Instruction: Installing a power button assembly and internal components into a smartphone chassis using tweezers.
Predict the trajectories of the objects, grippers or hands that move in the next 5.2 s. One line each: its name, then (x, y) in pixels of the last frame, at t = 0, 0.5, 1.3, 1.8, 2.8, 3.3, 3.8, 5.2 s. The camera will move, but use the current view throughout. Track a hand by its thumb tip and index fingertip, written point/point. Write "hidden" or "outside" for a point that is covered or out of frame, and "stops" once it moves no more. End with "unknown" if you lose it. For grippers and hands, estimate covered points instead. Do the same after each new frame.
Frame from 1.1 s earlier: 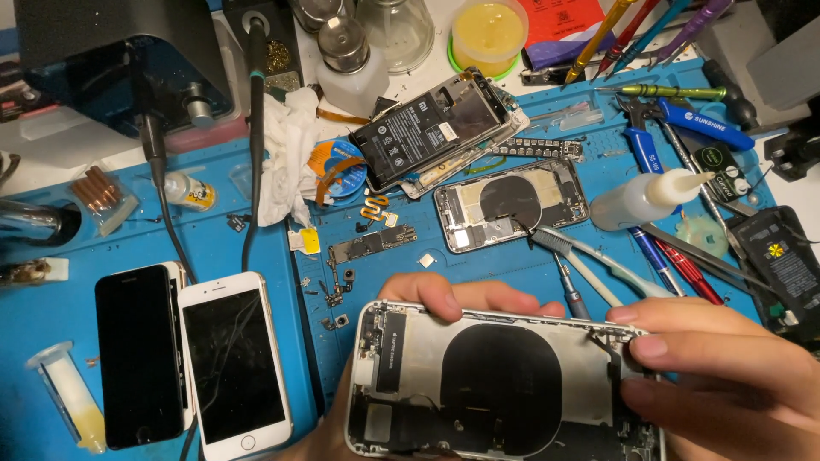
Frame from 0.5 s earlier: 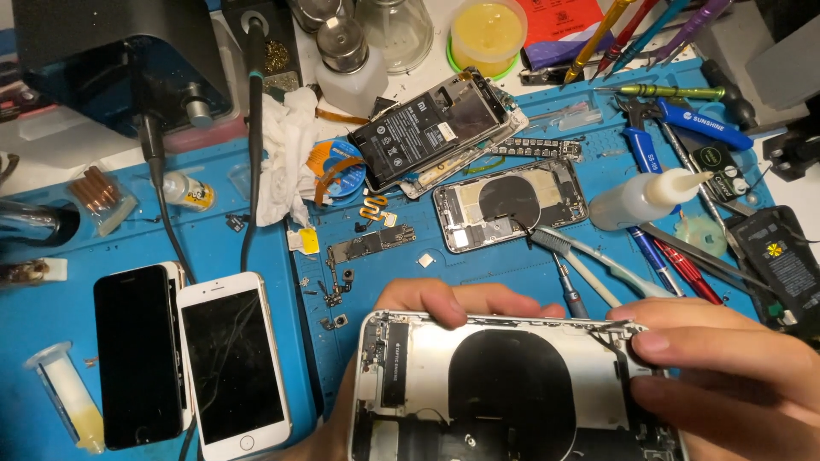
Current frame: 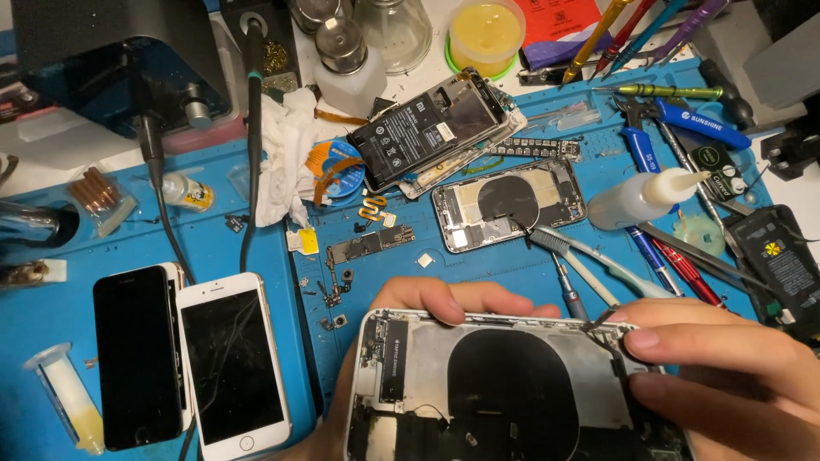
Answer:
open white smartphone chassis: (512, 394) (508, 392) (507, 384) (514, 393) (532, 410) (521, 403) stops
left hand: (434, 349)/(449, 313) (436, 344)/(449, 314) (454, 425)/(457, 308) (448, 355)/(460, 317) (475, 391)/(475, 351) (451, 363)/(469, 335) (461, 360)/(470, 328) (455, 358)/(470, 329)
right hand: (636, 401)/(629, 357) (633, 389)/(627, 337) (644, 398)/(639, 344) (657, 393)/(638, 344) (672, 396)/(647, 345) (666, 398)/(642, 346) (664, 396)/(641, 346) (656, 400)/(637, 346)

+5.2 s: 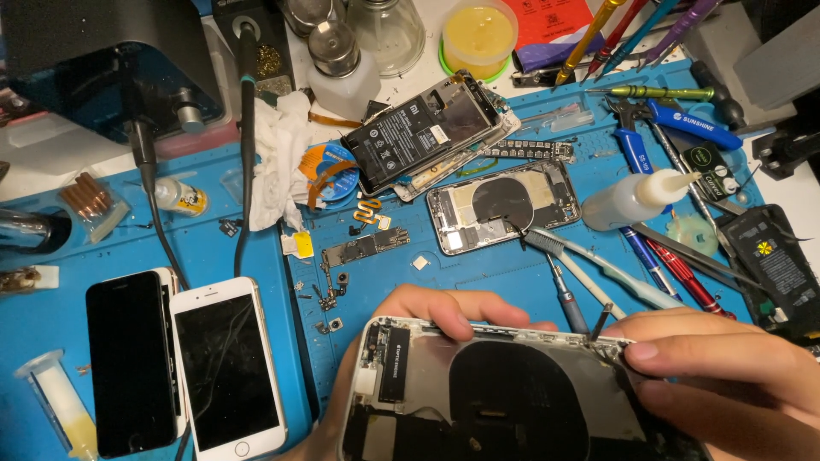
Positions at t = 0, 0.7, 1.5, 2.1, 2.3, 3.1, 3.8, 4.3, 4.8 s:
open white smartphone chassis: (512, 400) (497, 365) (472, 334) (430, 297) (442, 313) (478, 334) (477, 335) (468, 333) (455, 323)
slim pointed metal precision tool: hidden hidden hidden (551, 324) (694, 356) (542, 302) (537, 306) (525, 301) (507, 297)
left hand: (447, 359)/(463, 330) (463, 429)/(448, 311) (430, 380)/(420, 272) (423, 352)/(377, 267) (436, 375)/(387, 281) (491, 383)/(423, 296) (492, 386)/(423, 292) (492, 380)/(417, 296) (492, 372)/(403, 301)
right hand: (648, 399)/(629, 345) (620, 398)/(593, 355) (547, 379)/(510, 341) (573, 370)/(551, 307) (708, 386)/(661, 312) (541, 278)/(473, 224) (557, 303)/(499, 243) (577, 338)/(526, 276) (554, 348)/(509, 285)

